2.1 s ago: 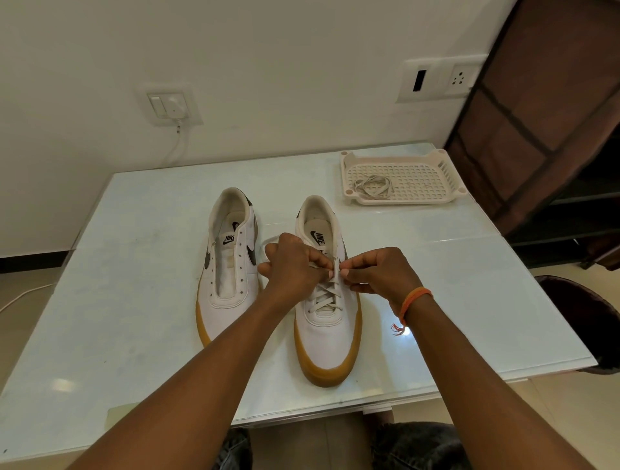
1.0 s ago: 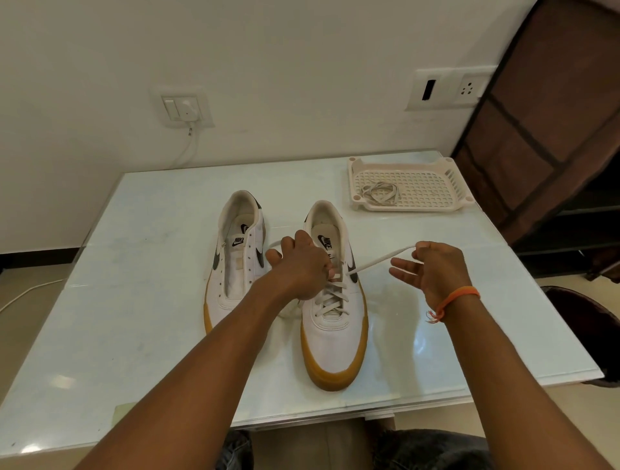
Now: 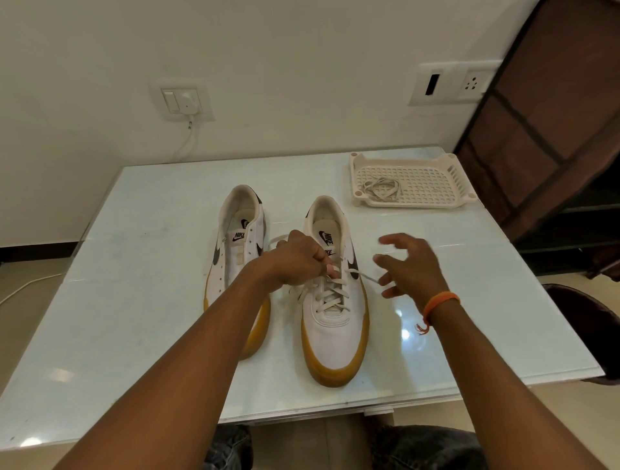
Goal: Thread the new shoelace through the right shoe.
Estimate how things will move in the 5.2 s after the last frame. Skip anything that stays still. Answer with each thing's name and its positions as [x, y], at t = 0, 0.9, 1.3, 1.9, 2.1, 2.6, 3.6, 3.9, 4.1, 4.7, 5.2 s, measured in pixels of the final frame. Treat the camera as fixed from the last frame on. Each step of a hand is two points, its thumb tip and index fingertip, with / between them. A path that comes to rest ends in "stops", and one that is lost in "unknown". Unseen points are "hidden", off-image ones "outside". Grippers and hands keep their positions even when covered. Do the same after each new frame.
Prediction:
white sneaker with gum sole: [333, 304] [333, 303] [333, 303] [334, 304] [340, 303] [344, 302] [345, 301] [344, 301] [341, 313] stops
white flat shoelace: [335, 288] [334, 286] [334, 287] [334, 286] [340, 285] [343, 284] [345, 283] [345, 282] [344, 283] [389, 278] [309, 298]
left hand: [344, 274]/[340, 276] [321, 270]/[327, 275] [327, 270]/[326, 275] [327, 279]/[324, 280] [327, 292]/[328, 288] [334, 282]/[327, 283] [333, 257]/[332, 246] [332, 258]/[324, 239] [329, 269]/[313, 268] [304, 271]/[323, 290] [304, 256]/[304, 246]
right hand: [376, 258]/[379, 248] [374, 264]/[373, 243] [346, 272]/[351, 267] [361, 266]/[366, 268] [380, 250]/[384, 254] [379, 249]/[381, 250] [385, 242]/[386, 246] [400, 234]/[401, 236] [400, 236]/[412, 235] [314, 297]/[312, 299] [304, 315]/[331, 265]

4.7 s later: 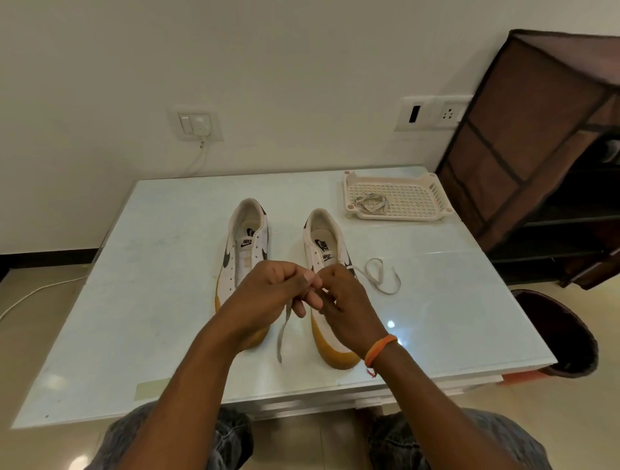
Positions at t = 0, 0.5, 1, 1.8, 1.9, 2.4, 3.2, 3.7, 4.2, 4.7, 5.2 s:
white sneaker with gum sole: [326, 271] [326, 271] [326, 271] [326, 271] [326, 271] [344, 282] [346, 287] [348, 287] [346, 289] [342, 286] [337, 289]
white flat shoelace: [373, 274] [309, 291] [317, 276] [336, 297] [336, 296] [334, 285] [338, 293] [336, 291] [336, 290] [332, 285] [332, 286]
left hand: [305, 267]/[320, 282] [305, 256]/[305, 249] [298, 268]/[303, 268] [343, 264]/[342, 268] [343, 265]/[343, 267] [322, 253]/[326, 252] [326, 261]/[331, 260] [335, 262]/[335, 263] [336, 262]/[331, 264] [311, 248]/[327, 247] [306, 255]/[323, 251]
right hand: [312, 292]/[310, 294] [304, 305]/[327, 264] [331, 273]/[325, 269] [336, 268]/[338, 275] [338, 266]/[337, 276] [340, 265]/[349, 260] [339, 260]/[341, 277] [341, 265]/[342, 266] [365, 259]/[360, 258] [381, 248]/[377, 248] [356, 259]/[354, 261]

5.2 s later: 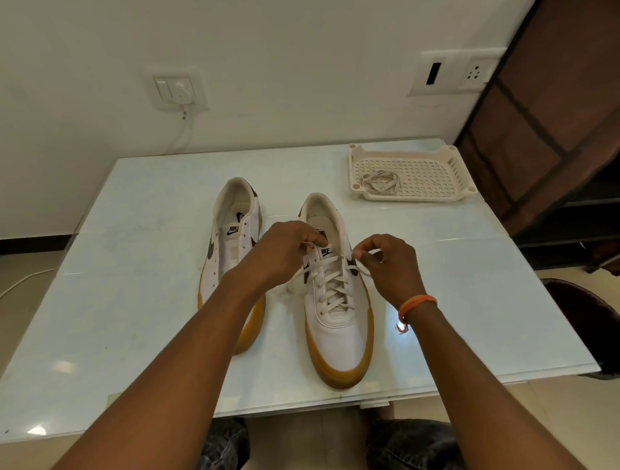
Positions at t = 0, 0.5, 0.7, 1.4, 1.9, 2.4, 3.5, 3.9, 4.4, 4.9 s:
white flat shoelace: [333, 281] [333, 282] [334, 282] [333, 282] [334, 283] [336, 284] [337, 293] [341, 282] [355, 265] [390, 265]
left hand: [303, 245]/[323, 240] [301, 243]/[324, 241] [301, 243]/[326, 242] [317, 249]/[329, 244] [325, 260]/[331, 250] [341, 257]/[317, 255] [333, 249]/[325, 265] [325, 249]/[316, 269] [355, 250]/[355, 242] [371, 256]/[372, 254]
right hand: [361, 249]/[360, 252] [358, 251]/[357, 242] [351, 256]/[352, 259] [352, 260]/[352, 252] [362, 251]/[359, 252] [378, 242]/[374, 243] [348, 246]/[363, 267] [387, 243]/[399, 240] [361, 272]/[361, 272] [394, 251]/[392, 249]

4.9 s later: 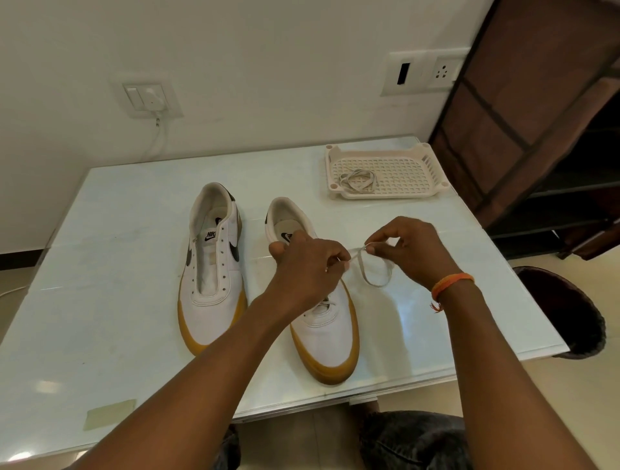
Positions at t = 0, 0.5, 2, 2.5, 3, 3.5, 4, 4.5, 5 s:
white sneaker with gum sole: [321, 308] [300, 276] [300, 276] [312, 300] [312, 300] [317, 304] stops
white flat shoelace: [366, 262] [378, 271] [359, 268] [309, 284] [309, 285] [316, 288] stops
left hand: [347, 254]/[349, 252] [375, 302]/[382, 283] [356, 270]/[348, 256] [275, 245]/[269, 261] [290, 249]/[279, 255] [296, 251]/[290, 256] stops
right hand: [370, 248]/[368, 245] [427, 206]/[423, 206] [380, 218]/[375, 208] [309, 254]/[306, 255] [309, 262]/[311, 266] stops

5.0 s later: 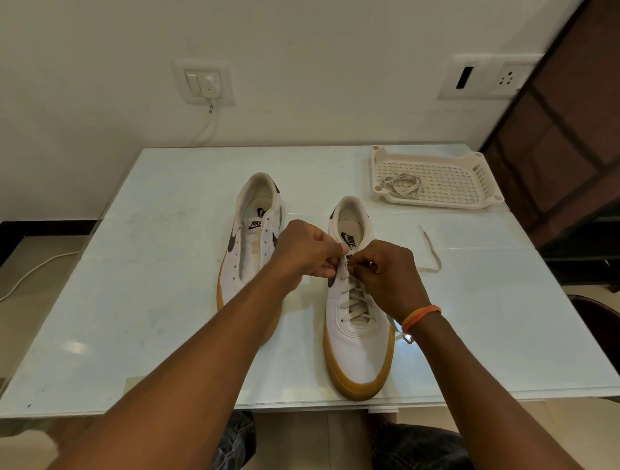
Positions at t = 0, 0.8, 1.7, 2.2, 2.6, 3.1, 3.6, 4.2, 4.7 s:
left hand: [346, 251]/[338, 255] [337, 268]/[332, 268] [283, 224]/[262, 223] [336, 259]/[335, 268] [297, 219]/[307, 231] [306, 226]/[293, 256] [341, 263]/[339, 273] [304, 227]/[308, 234] [306, 224]/[304, 236]
right hand: [352, 266]/[349, 267] [350, 267]/[347, 261] [381, 273]/[377, 265] [387, 255]/[379, 254] [389, 249]/[375, 253] [376, 259]/[378, 254] [380, 257]/[375, 254] [376, 275]/[372, 258] [353, 256]/[369, 247]

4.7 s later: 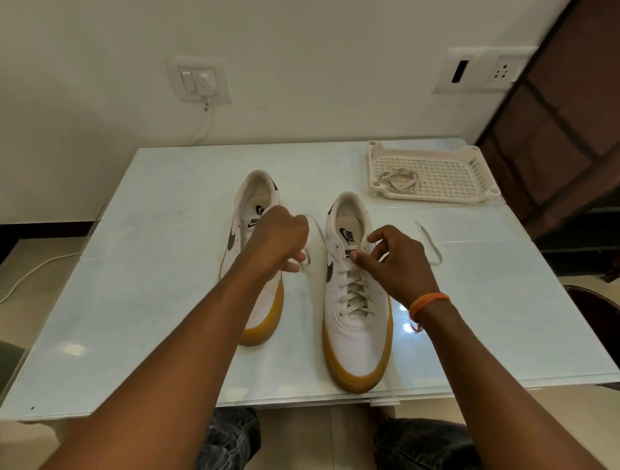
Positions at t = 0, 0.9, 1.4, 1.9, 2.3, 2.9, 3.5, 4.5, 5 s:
white sneaker with gum sole: [356, 301] [361, 302] [380, 281] [380, 281] [380, 281] [380, 281] [369, 297] [363, 299] [363, 296]
white flat shoelace: [353, 282] [358, 282] [359, 280] [367, 269] [367, 270] [402, 288] [353, 283] [350, 276] [350, 268]
left hand: [306, 221]/[303, 233] [334, 253]/[331, 259] [364, 228]/[359, 227] [421, 309]/[423, 293] [412, 322]/[417, 296] [389, 250]/[389, 251] [346, 253]/[337, 259] [313, 227]/[316, 233] [271, 199]/[274, 211]
right hand: [353, 251]/[368, 242] [376, 249]/[377, 234] [407, 226]/[402, 225] [484, 192]/[473, 189] [444, 209]/[438, 193] [421, 207]/[409, 202] [360, 247]/[356, 254] [350, 245]/[352, 245] [377, 230]/[363, 235]

